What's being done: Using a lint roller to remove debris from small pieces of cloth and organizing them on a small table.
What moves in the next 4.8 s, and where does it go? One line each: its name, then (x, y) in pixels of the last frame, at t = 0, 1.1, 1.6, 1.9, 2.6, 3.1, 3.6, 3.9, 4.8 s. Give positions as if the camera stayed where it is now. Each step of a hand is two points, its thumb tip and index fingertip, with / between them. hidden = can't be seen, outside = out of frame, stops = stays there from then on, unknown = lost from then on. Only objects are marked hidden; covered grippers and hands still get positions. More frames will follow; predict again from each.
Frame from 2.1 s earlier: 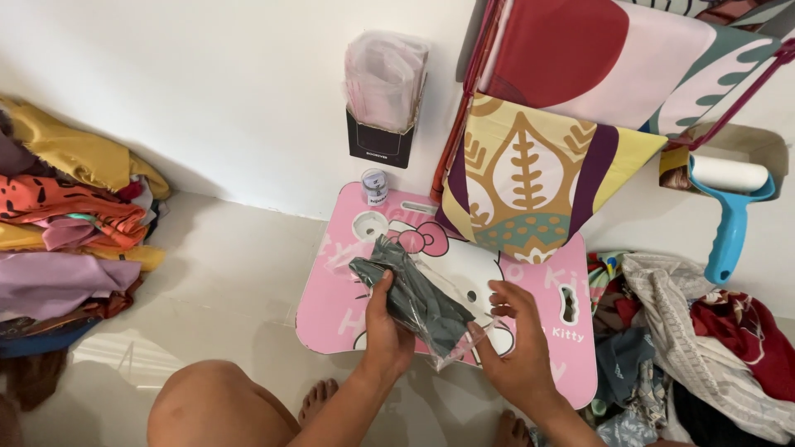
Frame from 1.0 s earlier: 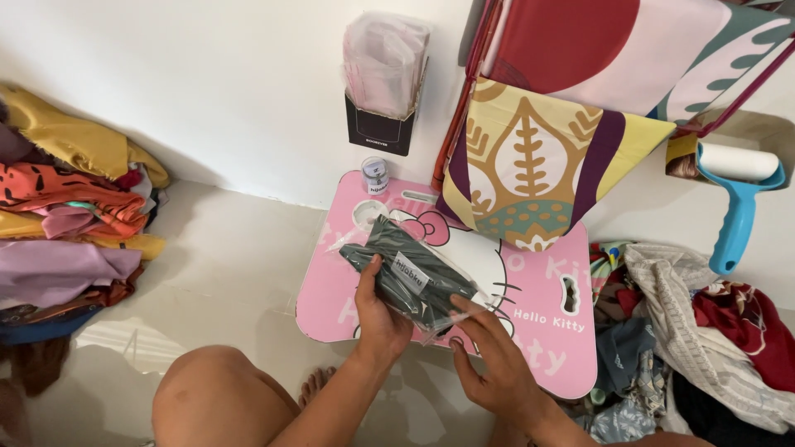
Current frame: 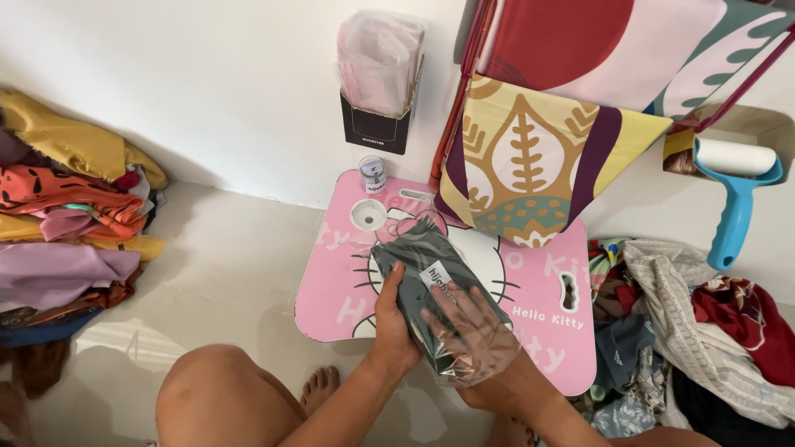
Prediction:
dark green cloth in clear plastic bag: (439, 291) (453, 296) (442, 291) (437, 294) (453, 281) (449, 294) stops
left hand: (396, 269)/(424, 261) (492, 345)/(460, 285) (468, 355)/(473, 319) (465, 347)/(467, 316) (481, 368)/(485, 329) (419, 329)/(410, 313) (426, 327)/(412, 306) (428, 327)/(412, 305) (424, 338)/(412, 332)
right hand: (437, 367)/(421, 312) (500, 348)/(486, 337) (480, 372)/(472, 354) (499, 378)/(492, 355) (481, 299)/(474, 256) (436, 345)/(429, 307) (428, 338)/(443, 306) (430, 341)/(441, 305) (442, 340)/(442, 299)

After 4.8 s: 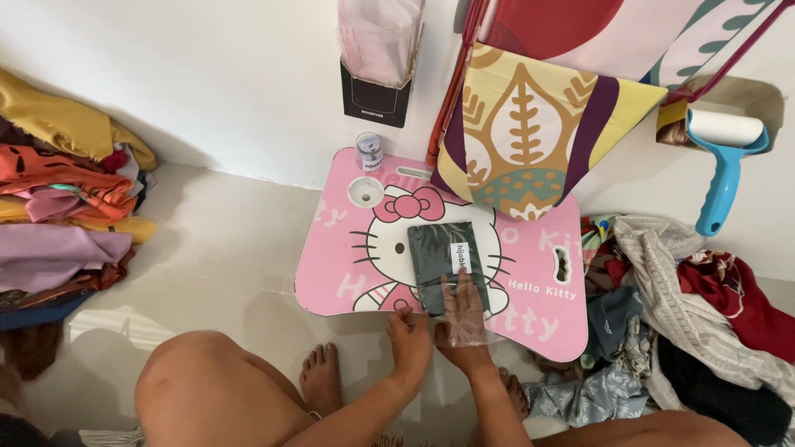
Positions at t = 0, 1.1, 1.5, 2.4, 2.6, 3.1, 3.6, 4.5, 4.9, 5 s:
dark green cloth in clear plastic bag: (447, 267) (450, 268) (460, 282) (490, 303) (483, 316) (470, 254) (453, 265) stops
left hand: (423, 316)/(412, 310) (421, 308)/(428, 319) (459, 338)/(448, 354) (466, 299)/(437, 252) (469, 310)/(467, 299) (441, 269)/(458, 241) (400, 289)/(414, 263) (423, 295)/(411, 258) (420, 291)/(415, 263) (411, 295)/(421, 276)
right hand: (443, 316)/(442, 276) (448, 363)/(445, 311) (432, 368)/(429, 345) (526, 317)/(531, 311) (532, 311)/(530, 301) (501, 279)/(506, 261) (508, 295)/(498, 270) (419, 262)/(434, 232) (453, 259)/(455, 237) (485, 284)/(477, 269)

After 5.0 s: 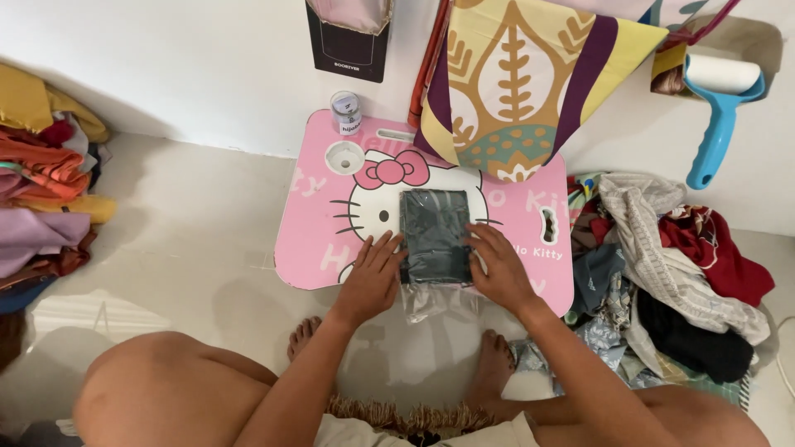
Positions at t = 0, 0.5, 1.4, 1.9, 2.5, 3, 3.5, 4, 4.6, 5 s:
dark green cloth in clear plastic bag: (436, 238) (444, 238) (466, 254) (461, 262) (460, 234) (443, 234) stops
left hand: (396, 270)/(406, 250) (415, 284)/(421, 283) (423, 236)/(434, 227) (420, 230)/(430, 219) (425, 197)/(429, 182) (401, 276)/(407, 274) (404, 278)/(409, 280) (398, 278)/(405, 276) (394, 274)/(398, 258) (392, 271)/(397, 268)
right hand: (471, 255)/(463, 241) (481, 295)/(474, 286) (520, 243)/(518, 239) (521, 238)/(520, 231) (529, 206)/(525, 199) (477, 289)/(472, 286) (468, 293)/(464, 290) (473, 290)/(466, 289) (471, 287)/(472, 270) (474, 280)/(484, 274)

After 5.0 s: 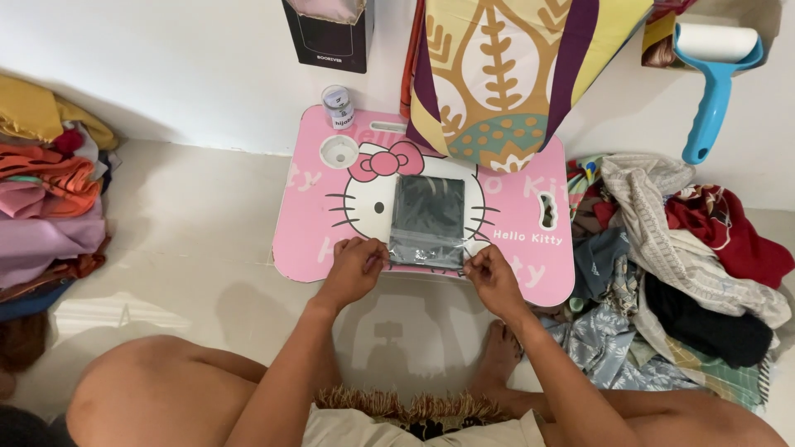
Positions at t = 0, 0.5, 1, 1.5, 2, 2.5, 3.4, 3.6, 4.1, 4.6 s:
dark green cloth in clear plastic bag: (427, 222) (431, 220) (430, 215) (438, 224) (423, 262) (415, 265) (422, 234) (423, 226) (412, 225) (422, 224)
left hand: (381, 263)/(386, 260) (388, 260)/(399, 254) (397, 251)/(401, 243) (408, 222)/(400, 215) (405, 219)/(394, 222) (402, 215)/(391, 219) (395, 202)/(376, 190) (392, 217)/(382, 202) (403, 216)/(405, 191) (407, 221)/(412, 189)
right hand: (466, 270)/(476, 263) (467, 265)/(458, 262) (459, 262)/(457, 252) (475, 226)/(478, 212) (461, 231)/(471, 216) (452, 231)/(464, 222) (443, 237)/(452, 219) (441, 247)/(456, 237) (412, 216)/(419, 183) (410, 217)/(417, 190)

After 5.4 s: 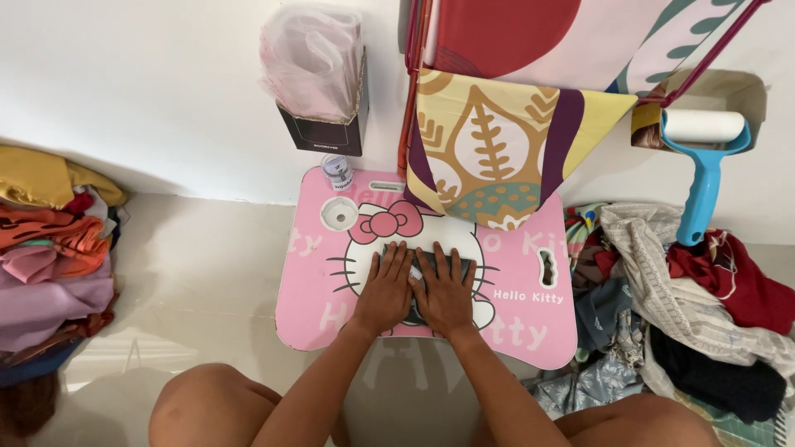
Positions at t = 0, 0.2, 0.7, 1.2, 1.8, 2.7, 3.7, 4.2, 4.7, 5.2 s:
right hand: (411, 278)/(418, 249) (411, 278)/(417, 249) (410, 279)/(418, 250) (410, 279)/(417, 251) (410, 280)/(417, 251) (410, 278)/(417, 251) (407, 282)/(419, 253) (403, 285)/(417, 255) (405, 284)/(420, 254) (420, 285)/(436, 256)

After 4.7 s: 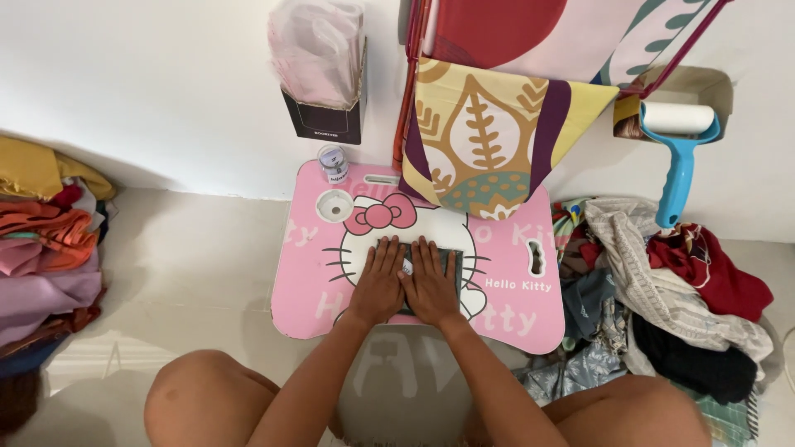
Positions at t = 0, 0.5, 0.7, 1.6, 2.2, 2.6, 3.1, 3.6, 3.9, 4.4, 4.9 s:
dark green cloth in clear plastic bag: (416, 277) (416, 278) (415, 276) (411, 289) (434, 286) (524, 336) outside outside outside outside outside
left hand: (400, 277)/(404, 245) (413, 276)/(412, 248) (411, 277)/(412, 247) (411, 281)/(403, 254) (432, 278)/(407, 233) (521, 325)/(522, 303) outside outside outside/(666, 417) outside/(538, 416) outside/(559, 413)
right hand: (400, 271)/(414, 244) (413, 273)/(429, 246) (411, 274)/(427, 247) (439, 271)/(464, 261) (451, 282)/(465, 252) (555, 335)/(566, 292) outside outside outside outside (696, 430)/(703, 424)

